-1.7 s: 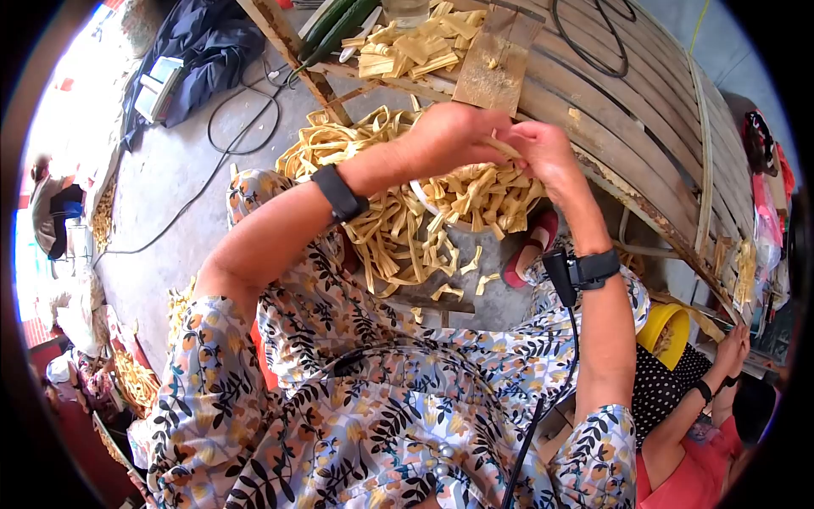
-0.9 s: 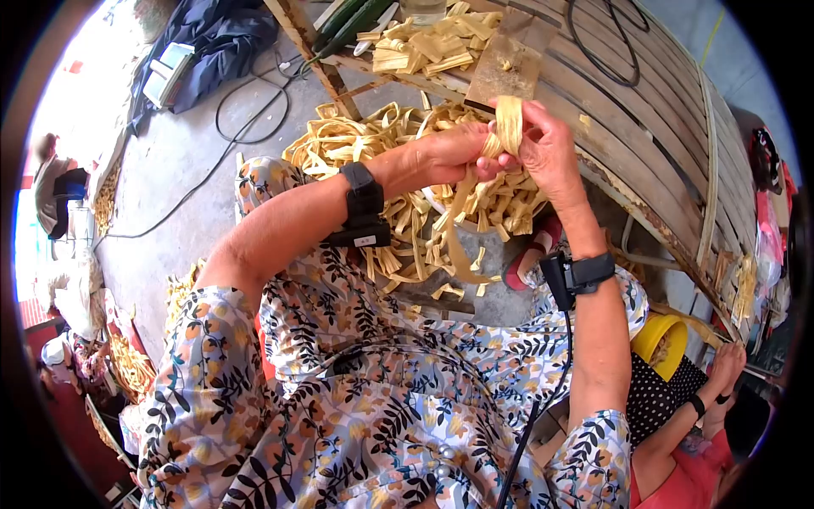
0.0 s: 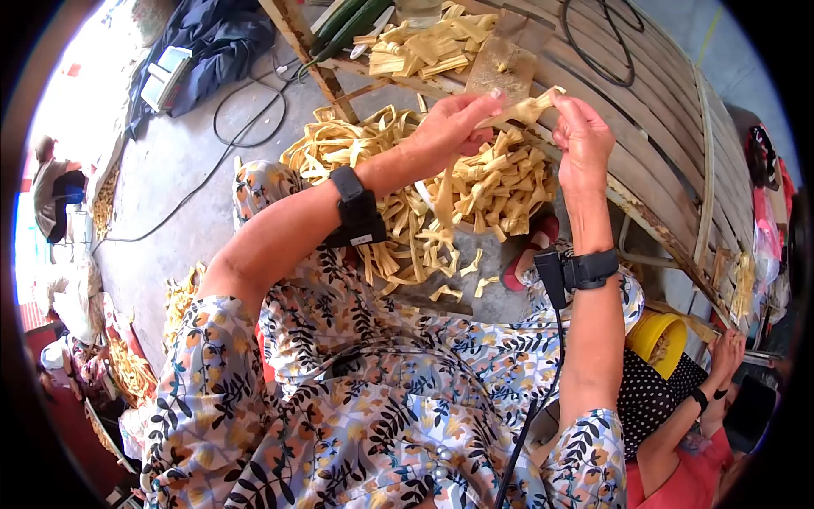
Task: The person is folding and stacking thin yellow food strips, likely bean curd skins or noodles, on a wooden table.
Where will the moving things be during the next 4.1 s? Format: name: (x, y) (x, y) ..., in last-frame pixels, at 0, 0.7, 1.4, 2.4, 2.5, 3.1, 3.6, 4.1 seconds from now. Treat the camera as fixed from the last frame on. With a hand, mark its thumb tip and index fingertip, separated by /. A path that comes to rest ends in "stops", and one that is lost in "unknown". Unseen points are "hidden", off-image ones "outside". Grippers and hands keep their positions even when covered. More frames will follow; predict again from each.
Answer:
yellow bean curd skin strip: (519, 112) (511, 104) (514, 37) (516, 146) (513, 144) (491, 141) (501, 128) (504, 120)
left hand: (495, 99)/(499, 120) (491, 102)/(491, 121) (479, 28)/(474, 39) (500, 147)/(502, 135) (489, 143)/(492, 133) (503, 133)/(508, 169) (500, 114)/(514, 133) (506, 124)/(482, 144)
right hand: (556, 96)/(555, 101) (525, 98)/(525, 103) (542, 44)/(540, 50) (519, 135)/(517, 140) (526, 137)/(523, 143) (508, 131)/(488, 113) (498, 118)/(500, 100) (495, 132)/(496, 126)

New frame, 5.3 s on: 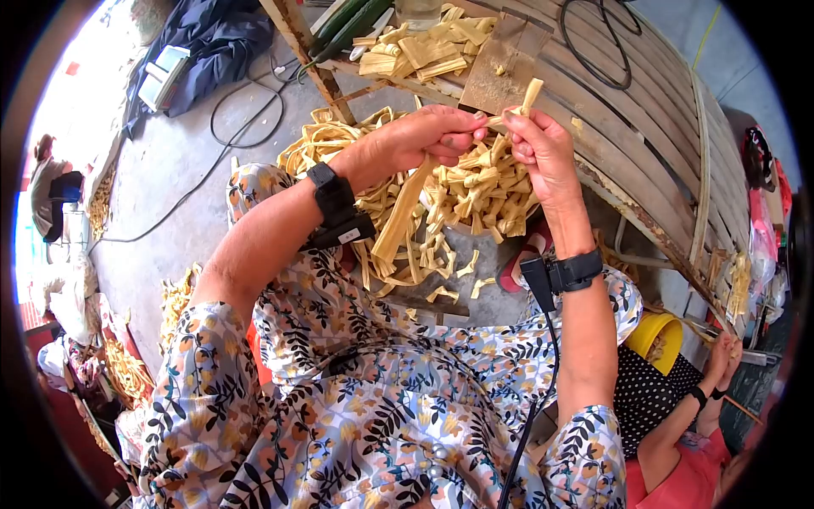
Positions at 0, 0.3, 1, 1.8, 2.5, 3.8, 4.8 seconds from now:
yellow bean curd skin strip: (490, 123) (490, 123) (441, 86) (481, 68) (478, 101) (476, 98) (470, 108)
left hand: (482, 115)/(479, 136) (482, 118)/(481, 140) (448, 68)/(467, 73) (480, 106)/(492, 106) (467, 104)/(473, 88) (439, 69)/(446, 76) (434, 68)/(444, 78)
right hand: (513, 117)/(507, 116) (516, 115)/(512, 117) (447, 146)/(433, 118) (478, 88)/(481, 98) (484, 109)/(481, 108) (507, 136)/(507, 146) (486, 127)/(473, 132)

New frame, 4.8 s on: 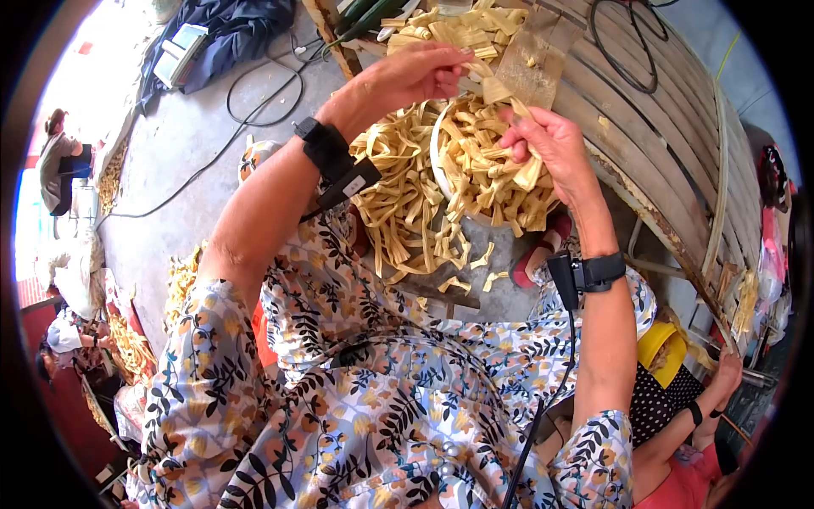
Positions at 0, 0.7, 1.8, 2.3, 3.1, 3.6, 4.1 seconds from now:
yellow bean curd skin strip: (502, 95) (481, 89) (511, 93) (534, 51) (541, 27) (493, 5) (531, 49)
yellow bean curd knot: hidden hidden hidden hidden hidden (573, 64) (581, 95)
left hand: (467, 51)/(476, 62) (460, 41)/(451, 53) (492, 69)/(485, 83) (512, 35)/(511, 46) (528, 15)/(526, 22) (517, 13)/(519, 23) (516, 23)/(527, 41)
right hand: (519, 116)/(504, 120) (500, 123)/(486, 136) (549, 100)/(536, 93) (573, 67)/(566, 60) (577, 43)/(575, 38) (585, 59)/(580, 57) (598, 78)/(580, 64)

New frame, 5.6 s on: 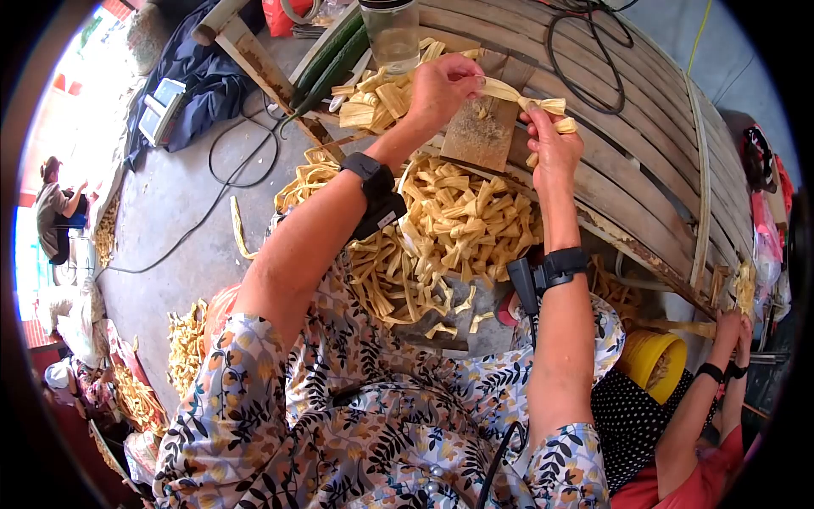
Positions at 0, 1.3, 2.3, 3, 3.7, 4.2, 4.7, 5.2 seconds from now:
yellow bean curd skin strip: hidden hidden hidden hidden (361, 255) (426, 208) (461, 188) (443, 221)
yellow bean curd knot: (555, 132) (501, 199) hidden hidden hidden hidden hidden hidden
left hand: (482, 80)/(482, 77) (428, 221)/(416, 214) (359, 249)/(359, 241) (375, 209)/(377, 204) (356, 226)/(387, 217) (378, 197)/(386, 163) (443, 191)/(438, 186) (439, 178)/(434, 182)
right hand: (533, 106)/(533, 110) (498, 209)/(505, 203) (470, 211)/(468, 200) (452, 213)/(451, 205) (409, 266)/(374, 217) (463, 216)/(456, 217) (482, 191)/(478, 187) (438, 246)/(434, 241)

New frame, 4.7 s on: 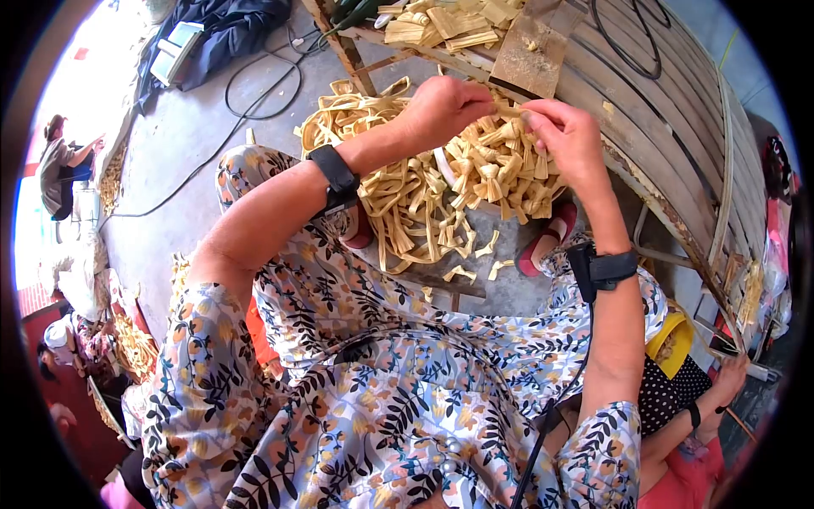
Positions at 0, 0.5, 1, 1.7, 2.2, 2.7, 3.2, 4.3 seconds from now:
yellow bean curd skin strip: (509, 111) (490, 138) (522, 128) (527, 111) (544, 104) (551, 93) (554, 26) (516, 5)
left hand: (488, 111)/(481, 107) (487, 93)/(480, 99) (516, 116)/(538, 141) (531, 104)/(515, 100) (520, 104)/(524, 124) (522, 90)/(517, 112) (517, 11)/(510, 13) outside/(496, 7)
right hand: (532, 115)/(526, 113) (488, 162)/(479, 158) (508, 132)/(507, 112) (529, 116)/(528, 108) (574, 97)/(566, 93) (552, 95)/(544, 90) (584, 36)/(582, 35) (589, 51)/(586, 51)

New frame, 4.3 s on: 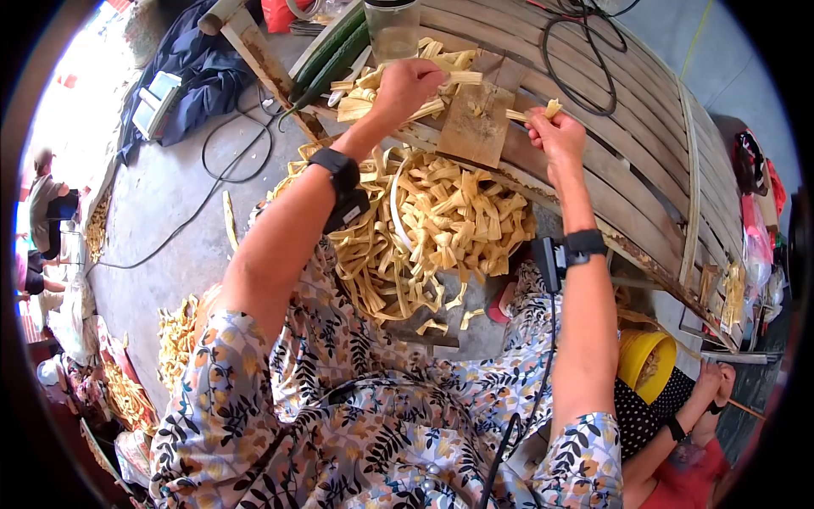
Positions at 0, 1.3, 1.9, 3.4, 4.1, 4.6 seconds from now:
yellow bean curd skin strip: (462, 79) (469, 184) (461, 202) (487, 172) (476, 173) (490, 173)
left hand: (444, 76)/(444, 83) (459, 195)/(462, 188) (449, 208)/(449, 203) (475, 174)/(468, 183) (468, 165)/(470, 179) (460, 172)/(457, 196)
right hand: (530, 113)/(528, 113) (480, 201)/(486, 177) (483, 209)/(480, 195) (473, 180)/(475, 178) (489, 171)/(487, 161) (504, 166)/(498, 158)

